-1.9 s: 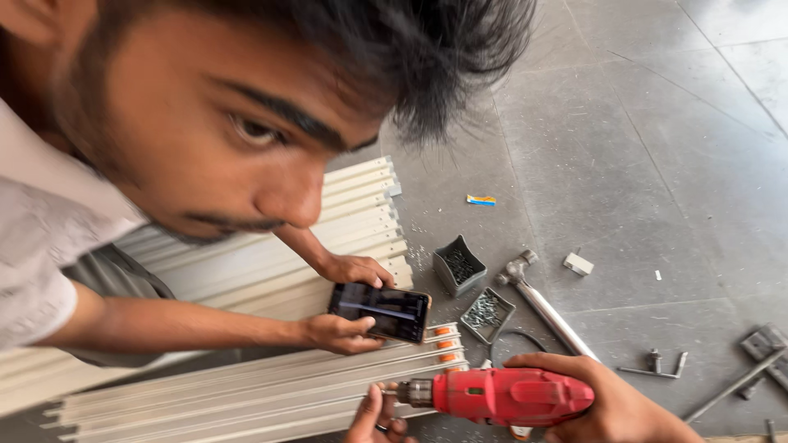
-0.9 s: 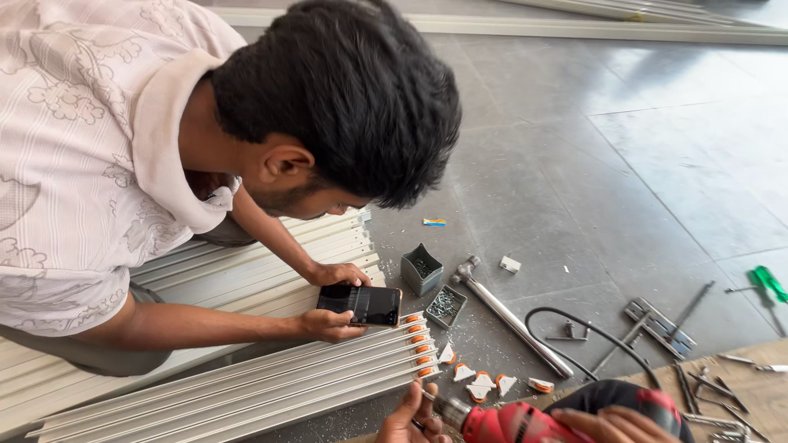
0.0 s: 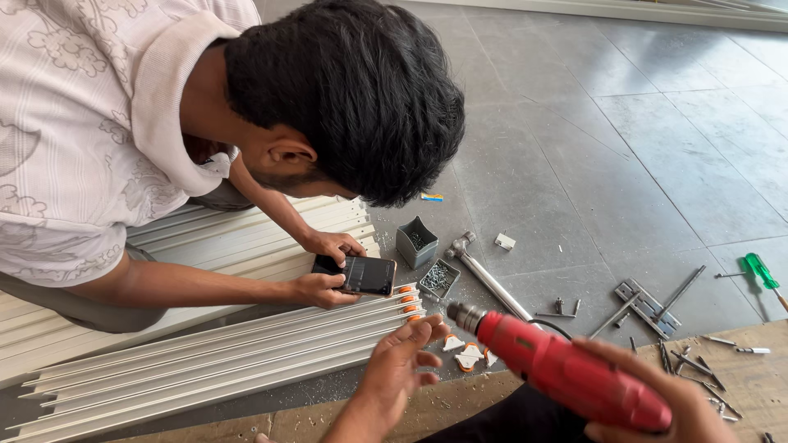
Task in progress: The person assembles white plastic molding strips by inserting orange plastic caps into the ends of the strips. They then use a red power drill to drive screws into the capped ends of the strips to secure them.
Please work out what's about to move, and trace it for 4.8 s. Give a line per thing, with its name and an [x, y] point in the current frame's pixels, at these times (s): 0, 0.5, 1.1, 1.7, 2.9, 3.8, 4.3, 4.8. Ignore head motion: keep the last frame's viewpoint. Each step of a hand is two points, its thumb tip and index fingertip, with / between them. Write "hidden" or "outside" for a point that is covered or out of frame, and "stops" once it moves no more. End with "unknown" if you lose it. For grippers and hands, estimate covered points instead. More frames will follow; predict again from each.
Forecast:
red power drill: [566, 373] [513, 321] [448, 315] [432, 316] [417, 321] [413, 325] [410, 327] [431, 325]
left hand: [424, 327]/[437, 323] [414, 360]/[407, 324] [411, 359]/[407, 335] [412, 358]/[405, 333] [399, 283]/[418, 258] [402, 293]/[414, 263] [399, 297]/[407, 263] [386, 317]/[368, 290]
right hand: [591, 425]/[578, 345] [533, 354]/[506, 295] [471, 345]/[444, 296] [462, 345]/[433, 300] [438, 350]/[442, 327] [442, 349]/[452, 338] [443, 350]/[452, 337] [470, 347]/[431, 314]

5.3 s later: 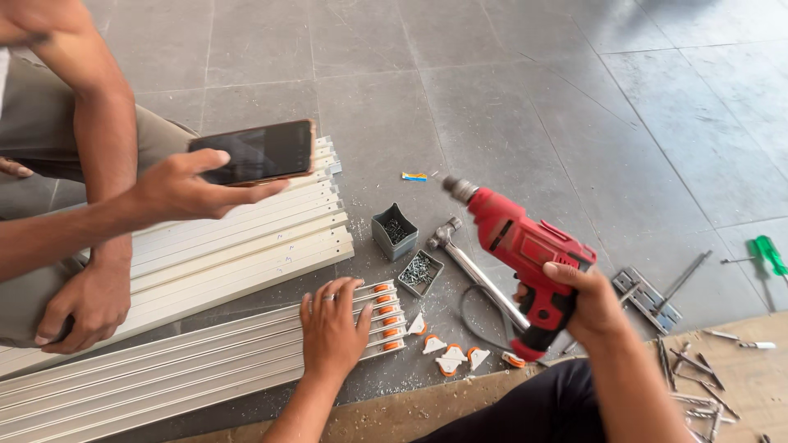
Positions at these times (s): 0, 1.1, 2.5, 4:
red power drill: [527, 250] [508, 245] [467, 293] [405, 300]
left hand: [369, 307]/[356, 282] [421, 274]/[425, 262] [344, 266]/[353, 265] [373, 360]/[373, 321]
right hand: [548, 268]/[529, 244] [528, 259]/[511, 246] [488, 314]/[471, 276] [427, 332]/[403, 279]

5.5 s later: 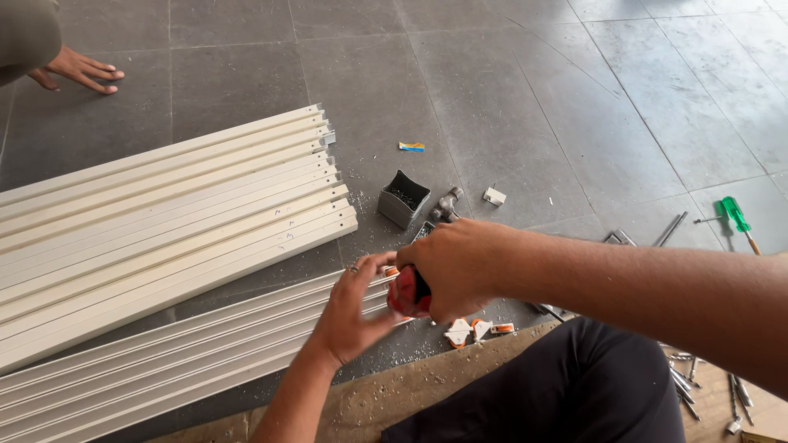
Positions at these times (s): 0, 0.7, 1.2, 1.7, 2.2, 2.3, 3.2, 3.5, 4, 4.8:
red power drill: [410, 293] [412, 300] [412, 304] [407, 310] [408, 308] [406, 309] [412, 308] stops
left hand: [400, 320]/[394, 259] [332, 303]/[332, 263] [333, 304]/[332, 266] [335, 305]/[332, 268] [336, 308]/[335, 272] [337, 308]/[336, 273] [344, 294]/[316, 268] stops
right hand: [447, 313]/[424, 281] [463, 318]/[415, 281] [466, 321]/[416, 288] [454, 319]/[420, 299] [454, 322]/[416, 295] [451, 319]/[413, 294] [465, 318]/[426, 296] [466, 313]/[420, 293] [457, 313]/[408, 291] [455, 305]/[395, 295]

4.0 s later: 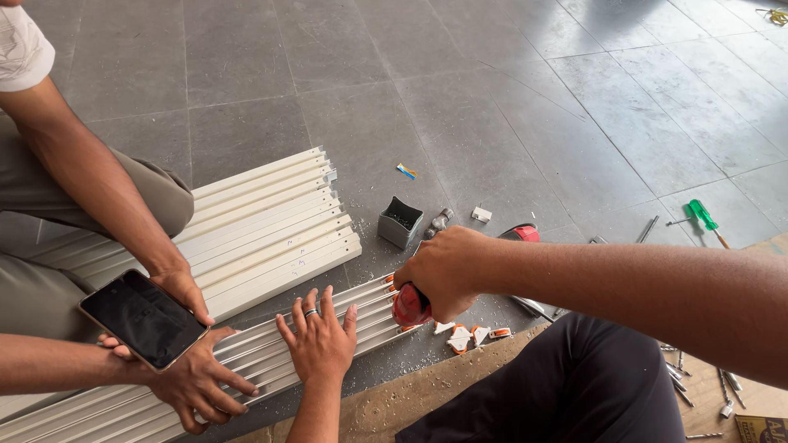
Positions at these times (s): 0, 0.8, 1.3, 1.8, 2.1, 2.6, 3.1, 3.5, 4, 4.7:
red power drill: [412, 305] [414, 307] [404, 294] [506, 218] [513, 221] [530, 207] [525, 213] [520, 235] [452, 304] [448, 307]
small metal screw: hidden hidden hidden hidden hidden hidden hidden hidden [317, 266] [337, 279]
left hand: [351, 308]/[325, 288] [352, 302]/[327, 288] [349, 303]/[324, 288] [345, 306]/[322, 290] [394, 282]/[392, 268] [410, 260]/[413, 258] [423, 252]/[413, 253] [424, 248]/[420, 246] [308, 269]/[318, 268] [329, 275]/[340, 280]
right hand: [455, 308]/[411, 294] [452, 301]/[398, 298] [440, 287]/[389, 290] [521, 233]/[509, 206] [528, 230]/[508, 227] [542, 213]/[518, 211] [536, 218]/[514, 217] [532, 244]/[518, 239] [472, 329]/[454, 283] [465, 344]/[452, 284]

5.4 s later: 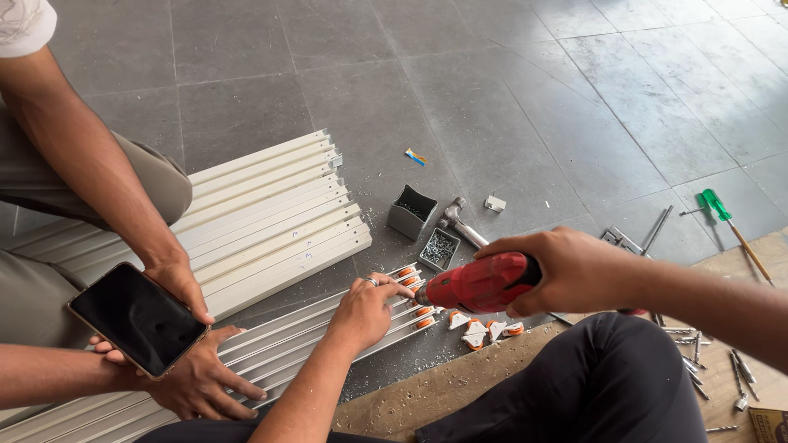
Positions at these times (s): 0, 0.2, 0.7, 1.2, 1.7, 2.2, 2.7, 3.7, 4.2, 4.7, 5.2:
red power drill: [483, 284] [467, 276] [448, 280] [446, 282] [434, 286] [432, 296] [426, 295] [431, 283] [503, 195] [547, 234] [542, 223]
left hand: [389, 308]/[409, 297] [393, 310]/[411, 294] [394, 318]/[411, 295] [396, 320]/[410, 296] [396, 315]/[410, 293] [373, 294]/[380, 275] [370, 295]/[373, 271] [381, 320]/[358, 286] [382, 316]/[360, 281] [402, 279]/[398, 262] [438, 253]/[432, 247]
right hand: [507, 318]/[474, 256] [494, 308]/[461, 253] [475, 309]/[444, 263] [482, 310]/[448, 271] [472, 309]/[443, 276] [478, 313]/[442, 294] [475, 309]/[434, 284] [471, 306]/[428, 269] [521, 224]/[496, 175] [560, 239]/[546, 229] [551, 226]/[538, 220]

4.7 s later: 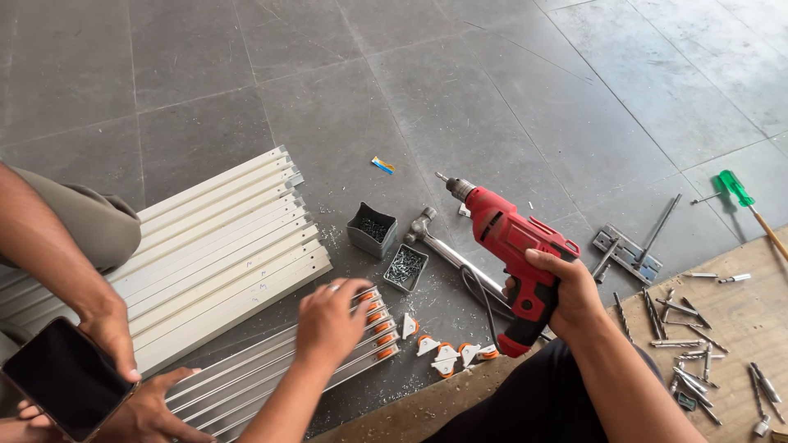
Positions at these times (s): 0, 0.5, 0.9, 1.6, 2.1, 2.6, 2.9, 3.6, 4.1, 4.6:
red power drill: [520, 249] [514, 236] [509, 235] [497, 239] [450, 283] [441, 291] [437, 299] [406, 288] [374, 300] [366, 302]
small metal screw: hidden hidden hidden hidden [330, 257] [325, 267] [325, 280] hidden hidden hidden
left hand: [367, 303]/[363, 284] [413, 268]/[407, 261] [415, 265]/[407, 260] [393, 244]/[390, 244] [316, 250]/[327, 252] [314, 263]/[325, 262] [320, 276]/[328, 282] [351, 321]/[371, 305] [345, 334]/[369, 306] [350, 333]/[369, 305]
right hand: [531, 255]/[521, 241] [522, 241]/[512, 231] [518, 242]/[509, 233] [511, 251]/[498, 233] [467, 306]/[450, 259] [461, 312]/[445, 265] [459, 331]/[440, 274] [425, 321]/[401, 261] [394, 332]/[374, 275] [388, 335]/[373, 287]

